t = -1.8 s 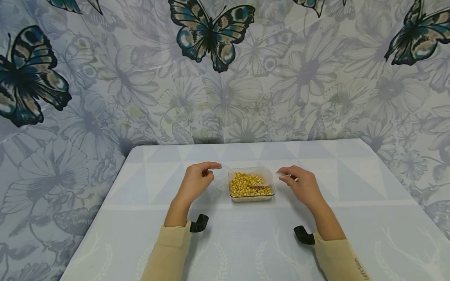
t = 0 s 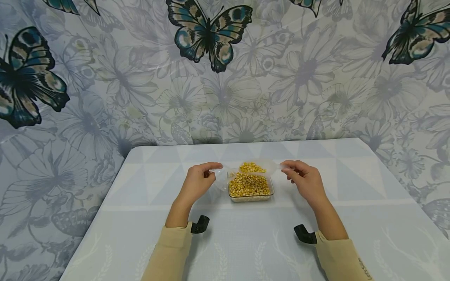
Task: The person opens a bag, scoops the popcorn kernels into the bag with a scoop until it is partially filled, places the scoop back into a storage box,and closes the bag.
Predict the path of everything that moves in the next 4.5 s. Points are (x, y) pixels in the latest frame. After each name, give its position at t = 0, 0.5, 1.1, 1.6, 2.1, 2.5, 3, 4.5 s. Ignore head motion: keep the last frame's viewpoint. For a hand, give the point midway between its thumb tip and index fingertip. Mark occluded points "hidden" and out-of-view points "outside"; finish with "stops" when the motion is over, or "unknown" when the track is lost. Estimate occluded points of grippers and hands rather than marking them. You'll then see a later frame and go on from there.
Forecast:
translucent plastic scoop: (258, 167) (254, 168) (249, 171) (246, 173) (247, 173) (248, 173) (248, 172) (263, 169)
right hand: (283, 168) (280, 168) (273, 171) (270, 172) (269, 171) (270, 170) (270, 171) (287, 166)

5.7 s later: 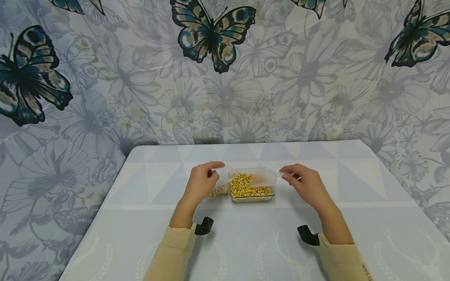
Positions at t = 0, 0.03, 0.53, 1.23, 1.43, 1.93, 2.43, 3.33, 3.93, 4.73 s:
right hand: (283, 175) (283, 175) (279, 178) (278, 181) (278, 181) (274, 183) (274, 183) (275, 183) (277, 180) (280, 177)

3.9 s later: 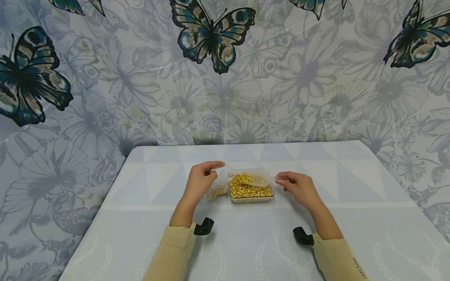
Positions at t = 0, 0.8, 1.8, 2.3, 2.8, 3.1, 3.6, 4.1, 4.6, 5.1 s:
translucent plastic scoop: (257, 180) (258, 177) (256, 169) (252, 172) (250, 173) (249, 173) (250, 174) (250, 172) stops
right hand: (277, 181) (280, 177) (281, 173) (276, 174) (274, 175) (273, 175) (273, 173) (274, 171) stops

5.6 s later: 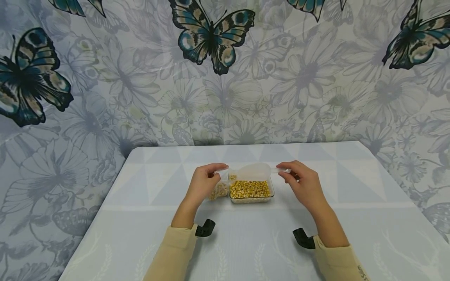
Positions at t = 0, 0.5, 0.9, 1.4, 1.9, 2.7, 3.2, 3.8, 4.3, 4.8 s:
translucent plastic scoop: (255, 172) (261, 172) (264, 173) (266, 178) (265, 180) (262, 181) (260, 181) (258, 183) stops
right hand: (280, 171) (285, 170) (288, 171) (287, 173) (284, 174) (280, 177) (277, 180) (275, 182) (273, 183) (271, 183)

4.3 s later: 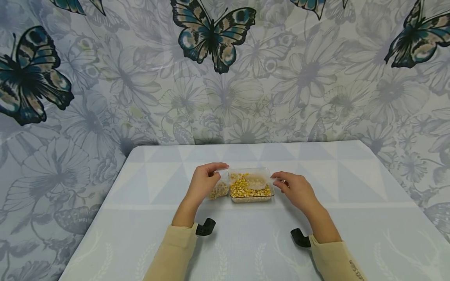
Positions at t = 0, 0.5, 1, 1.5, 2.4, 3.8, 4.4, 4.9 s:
translucent plastic scoop: (257, 182) (257, 182) (257, 182) (258, 182) (258, 181) (264, 173) (261, 172) (253, 175)
right hand: (273, 182) (272, 183) (272, 183) (275, 181) (279, 180) (288, 173) (285, 173) (277, 175)

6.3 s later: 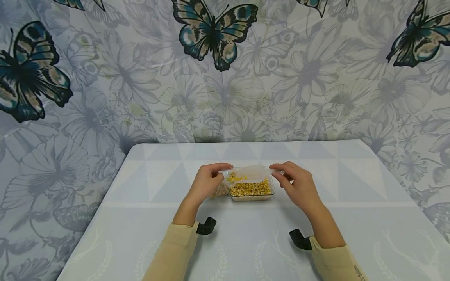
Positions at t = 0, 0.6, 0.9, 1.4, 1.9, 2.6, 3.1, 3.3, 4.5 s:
translucent plastic scoop: (250, 174) (252, 172) (252, 172) (254, 168) (259, 166) (260, 175) (265, 175) (267, 175) (259, 180)
left hand: (226, 171) (224, 168) (223, 167) (220, 164) (217, 160) (219, 167) stops
right hand: (273, 173) (274, 172) (274, 171) (279, 168) (283, 166) (279, 171) (283, 172) (287, 171) (276, 178)

